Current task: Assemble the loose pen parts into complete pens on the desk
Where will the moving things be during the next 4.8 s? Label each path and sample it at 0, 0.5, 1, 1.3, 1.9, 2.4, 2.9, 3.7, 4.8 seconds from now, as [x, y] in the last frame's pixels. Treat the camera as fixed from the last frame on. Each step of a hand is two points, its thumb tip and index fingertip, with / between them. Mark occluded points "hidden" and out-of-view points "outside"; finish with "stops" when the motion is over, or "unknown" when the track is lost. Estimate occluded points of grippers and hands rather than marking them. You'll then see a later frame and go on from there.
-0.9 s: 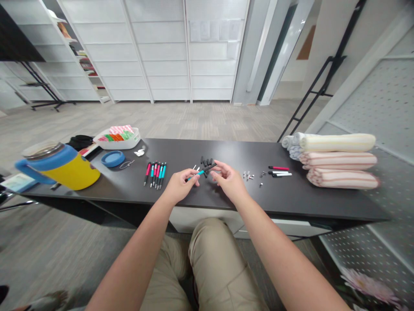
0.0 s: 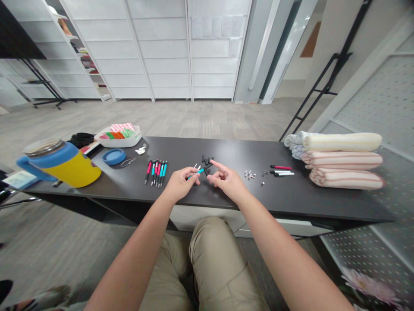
left hand: [200, 175]/[200, 174] [200, 174]/[200, 174] [200, 174]/[201, 173] [200, 175]/[201, 175] [200, 176]/[201, 177] [202, 178]/[204, 179] [203, 180]/[205, 181] [202, 178]/[203, 178] [197, 171]/[198, 173]
right hand: [208, 178]/[210, 161] [208, 178]/[209, 162] [220, 166]/[221, 164] [217, 168]/[222, 166] [214, 171]/[217, 168] [211, 177]/[211, 174] [209, 180]/[211, 178] [212, 176]/[216, 169] [218, 172]/[220, 171]

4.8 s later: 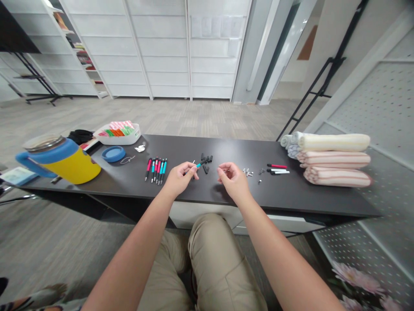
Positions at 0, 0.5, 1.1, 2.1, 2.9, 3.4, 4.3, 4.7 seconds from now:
teal pen with black grip: [197, 167] [187, 160] [187, 160] [191, 161] [199, 170] [201, 172] stops
left hand: [197, 168]/[198, 171] [189, 161]/[191, 163] [188, 161]/[190, 162] [193, 164]/[193, 165] [200, 171]/[200, 170] [202, 174]/[202, 172] stops
right hand: [217, 169]/[219, 169] [260, 182]/[264, 177] [259, 181]/[259, 183] [263, 175]/[260, 171] [262, 173]/[262, 174] [217, 173]/[217, 172] [217, 175]/[216, 176] [217, 173]/[217, 184]

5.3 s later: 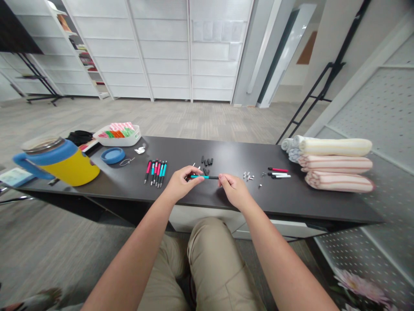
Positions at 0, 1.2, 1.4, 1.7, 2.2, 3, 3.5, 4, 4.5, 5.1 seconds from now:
teal pen with black grip: [204, 177] [204, 168] [197, 166] [195, 168] [210, 176] [231, 170] [231, 170] [226, 166] [221, 165] [171, 169]
left hand: [203, 178]/[202, 174] [203, 163]/[198, 154] [197, 158]/[191, 151] [195, 158]/[189, 150] [210, 168]/[202, 162] [212, 171]/[210, 169] [219, 181]/[217, 177] [217, 177]/[217, 177] [215, 178]/[215, 178] [170, 178]/[167, 176]
right hand: [219, 176]/[220, 188] [209, 186]/[208, 185] [213, 181]/[208, 183] [214, 181]/[209, 185] [212, 183]/[213, 191] [221, 175]/[217, 174] [223, 174]/[219, 173] unknown

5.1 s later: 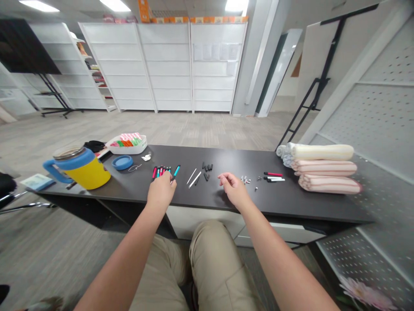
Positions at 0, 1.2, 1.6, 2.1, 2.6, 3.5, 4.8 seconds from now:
white pen barrel: [276, 180] [276, 180] [276, 180] [274, 179] [276, 181] [265, 182] [224, 176]
thin white ink refill: [195, 180] [195, 180] [195, 180] [195, 180] [196, 178] [208, 164] [212, 164]
left hand: [174, 181]/[172, 180] [187, 179]/[186, 181] [190, 178]/[190, 180] [191, 180]/[191, 183] [191, 180]/[190, 183] [201, 171]/[201, 170] [211, 175]/[214, 173]
right hand: [222, 177]/[218, 179] [230, 183]/[226, 185] [279, 182]/[277, 177] [278, 184]/[278, 180] [278, 184]/[278, 180] [262, 185]/[261, 182] [224, 174]/[220, 172]

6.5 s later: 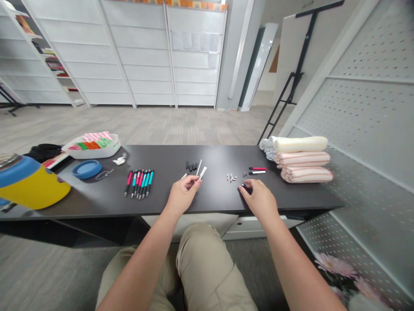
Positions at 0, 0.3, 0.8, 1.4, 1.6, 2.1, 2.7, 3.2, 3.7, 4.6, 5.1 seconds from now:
small silver pen tip: [242, 186] [241, 186] [234, 179] hidden hidden hidden hidden hidden hidden [240, 183] [240, 183]
right hand: [242, 186]/[245, 183] [243, 186]/[243, 188] [237, 178]/[237, 180] [237, 177]/[238, 180] [239, 181]/[241, 184] [237, 181]/[236, 177] [235, 181]/[233, 181] [235, 182]/[234, 182] [232, 183]/[232, 184] [205, 186]/[205, 187] [205, 182]/[208, 182]

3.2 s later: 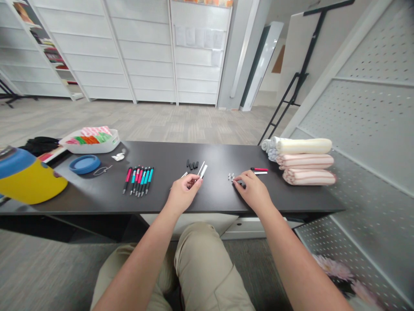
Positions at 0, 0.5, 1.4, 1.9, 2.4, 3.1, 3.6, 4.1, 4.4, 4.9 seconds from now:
right hand: [236, 182]/[235, 182] [233, 183]/[233, 184] [206, 185]/[206, 187] [206, 181]/[209, 181] [232, 174]/[234, 170] [234, 175]/[232, 170] [232, 177]/[229, 173] [220, 184]/[217, 183] [211, 186]/[208, 186] [203, 183]/[203, 185]

